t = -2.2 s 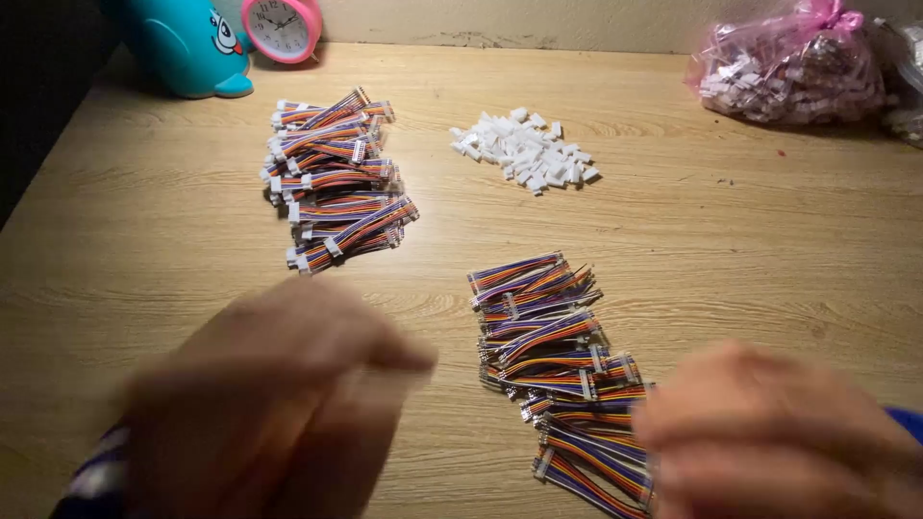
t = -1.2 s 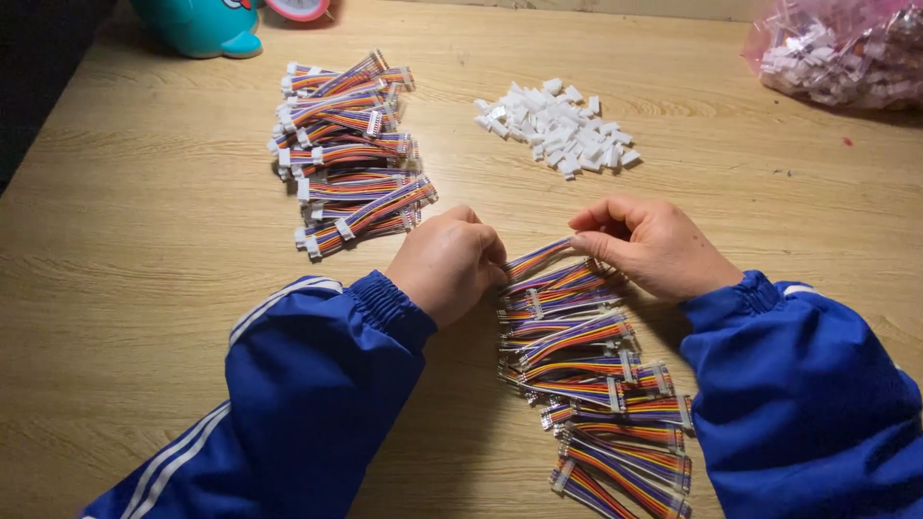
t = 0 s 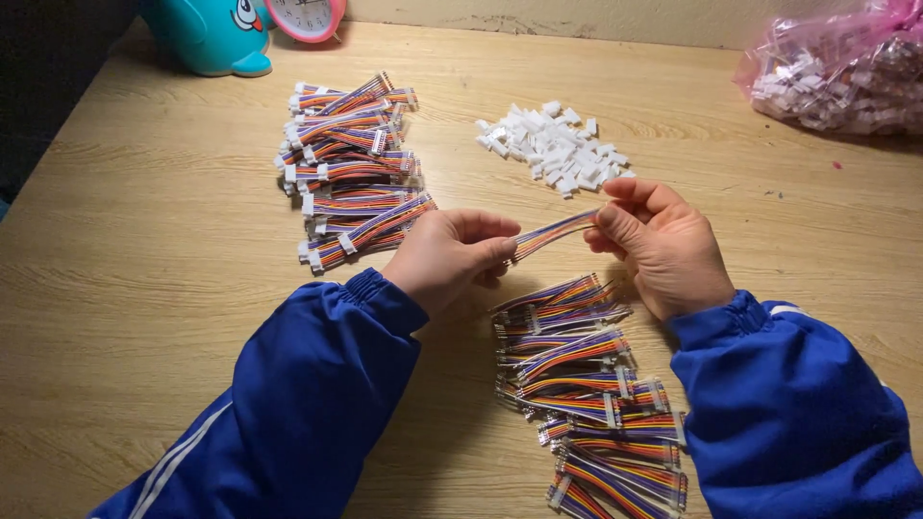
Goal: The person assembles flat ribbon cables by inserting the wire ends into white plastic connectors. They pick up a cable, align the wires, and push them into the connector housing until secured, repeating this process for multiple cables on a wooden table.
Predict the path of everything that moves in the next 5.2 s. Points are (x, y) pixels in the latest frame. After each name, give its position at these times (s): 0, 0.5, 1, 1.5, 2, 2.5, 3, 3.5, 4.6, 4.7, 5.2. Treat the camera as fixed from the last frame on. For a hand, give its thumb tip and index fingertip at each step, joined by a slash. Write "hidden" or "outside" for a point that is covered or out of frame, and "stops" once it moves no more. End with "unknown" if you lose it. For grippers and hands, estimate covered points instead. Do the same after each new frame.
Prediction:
multicolored ribbon cable: (554, 231) (590, 198) (549, 216) (535, 204) (543, 202) (552, 204) (554, 200) (551, 203) (558, 222) stops
left hand: (519, 251)/(519, 230) (568, 256)/(557, 243) (546, 188)/(558, 184) (530, 192)/(526, 179) (513, 180)/(508, 177) (552, 209)/(551, 215) (547, 205)/(546, 208) (545, 202)/(543, 209) (547, 212)/(543, 221) stops
right hand: (600, 209)/(608, 189) (573, 221)/(576, 230) (563, 237)/(558, 229) (570, 216)/(557, 207) (570, 201)/(571, 199) (568, 200)/(568, 188) (577, 179)/(575, 201) (568, 197)/(574, 216) (565, 208)/(570, 215) (565, 207)/(570, 222) (566, 208)/(572, 225)

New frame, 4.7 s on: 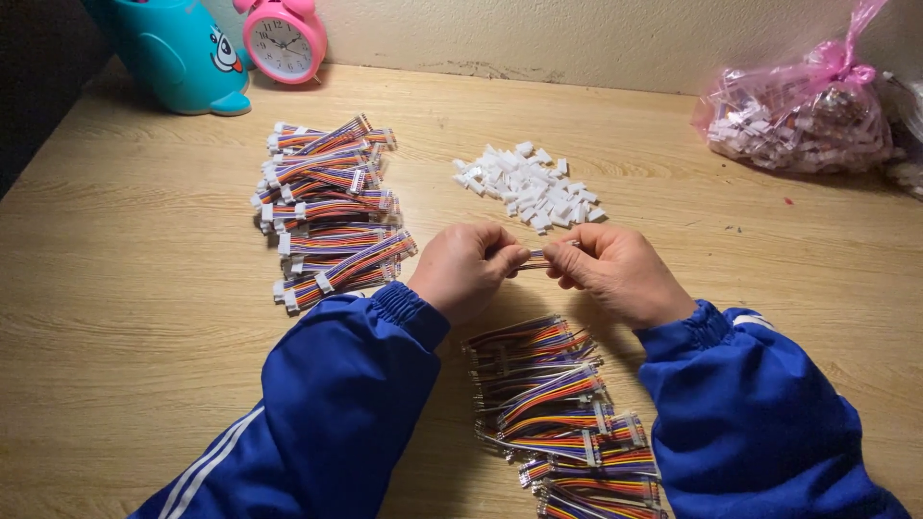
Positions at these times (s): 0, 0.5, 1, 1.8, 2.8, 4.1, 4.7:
left hand: (522, 249)/(519, 260) (525, 254)/(516, 264) (523, 254)/(522, 264) (513, 250)/(513, 260) (513, 251)/(508, 257) (516, 238)/(509, 250) (509, 240)/(509, 244)
right hand: (540, 245)/(545, 259) (541, 246)/(547, 261) (545, 251)/(552, 261) (557, 243)/(565, 257) (558, 248)/(565, 261) (536, 254)/(538, 259) (534, 253)/(537, 258)

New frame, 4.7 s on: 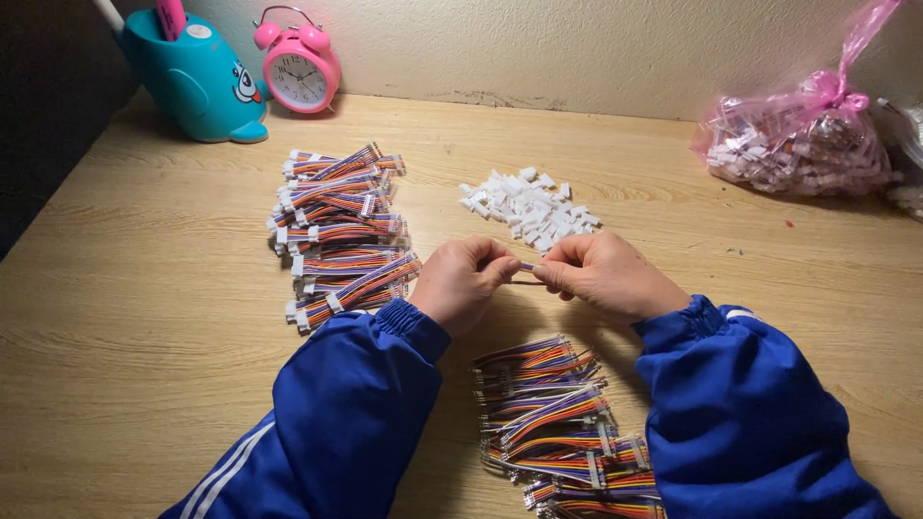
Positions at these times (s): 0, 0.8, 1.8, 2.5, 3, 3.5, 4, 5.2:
multicolored ribbon cable: (537, 272) (583, 229) (557, 248) (565, 258) (563, 270) (560, 270) (551, 270) (558, 258)
left hand: (514, 261)/(514, 265) (543, 258)/(538, 250) (530, 277)/(517, 277) (205, 113)/(204, 42) (168, 89)/(174, 39) (161, 94)/(166, 44) (151, 90)/(163, 45) (491, 242)/(498, 224)
right hand: (538, 274)/(541, 279) (582, 225)/(586, 238) (558, 250)/(561, 259) (566, 258)/(576, 273) (565, 267)/(573, 287) (562, 268)/(568, 287) (550, 267)/(556, 286) (554, 257)/(562, 267)

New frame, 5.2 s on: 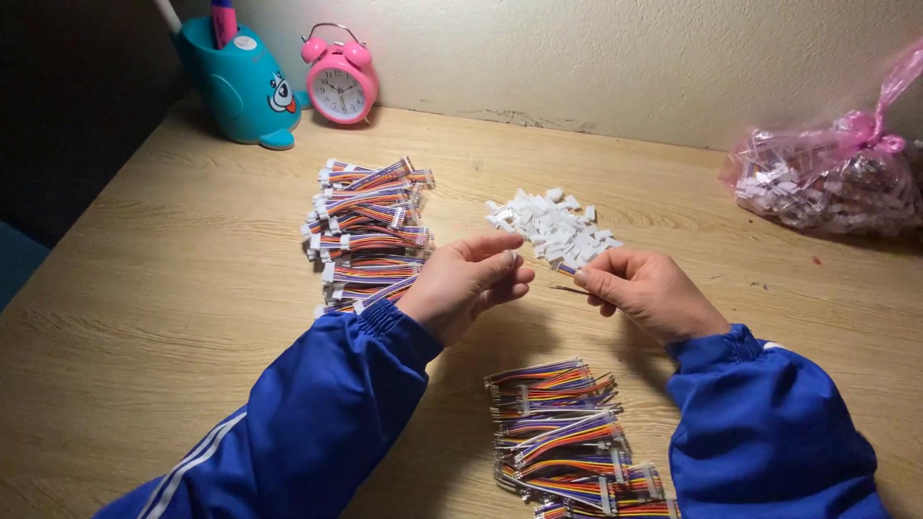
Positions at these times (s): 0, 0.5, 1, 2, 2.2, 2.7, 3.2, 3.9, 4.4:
multicolored ribbon cable: (578, 277) (564, 269) (562, 278) (561, 279) (562, 277) (559, 280) stops
white plastic connector: (515, 257) (529, 262) (525, 258) (535, 264) (535, 263) (535, 269) stops
left hand: (513, 258)/(520, 240) (526, 263)/(533, 246) (524, 259)/(530, 243) (532, 261)/(536, 256) (528, 259)/(534, 256) (530, 261)/(537, 260) (532, 263)/(538, 263) stops
right hand: (574, 276)/(582, 286) (561, 271)/(566, 276) (561, 278)/(566, 287) (563, 280)/(566, 285) (563, 278)/(566, 283) (560, 283)/(563, 288) (562, 286)/(567, 289) stops

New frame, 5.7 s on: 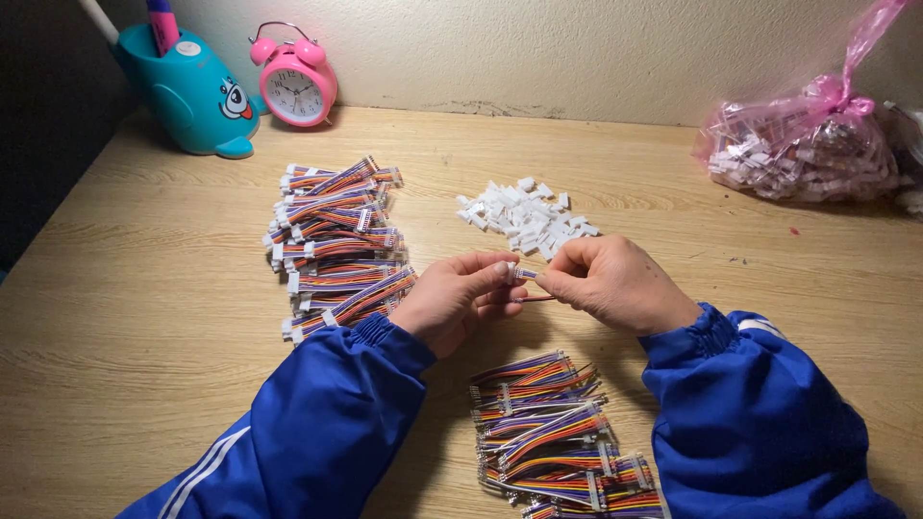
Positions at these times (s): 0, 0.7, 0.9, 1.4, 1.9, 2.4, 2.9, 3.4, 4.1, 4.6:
multicolored ribbon cable: (537, 281) (537, 283) (538, 283) (539, 284) (537, 283) (538, 284) (539, 283) (538, 284) (508, 250) (484, 233)
white plastic connector: (512, 272) (517, 272) (516, 272) (517, 274) (516, 273) (514, 274) (515, 274) (515, 274) (486, 246) (465, 230)
left hand: (510, 265)/(517, 260) (517, 267)/(520, 263) (516, 268)/(519, 262) (518, 271)/(521, 265) (515, 269)/(520, 263) (512, 269)/(519, 263) (511, 269)/(518, 263) (513, 269)/(520, 264) (481, 241)/(490, 235) (457, 222)/(468, 217)
right hand: (547, 289)/(548, 290) (545, 291)/(548, 293) (545, 292)/(548, 292) (546, 292)/(551, 295) (546, 292)/(550, 295) (545, 292)/(551, 293) (548, 292)/(551, 295) (547, 291)/(553, 294) (513, 255)/(520, 256) (487, 235)/(499, 240)

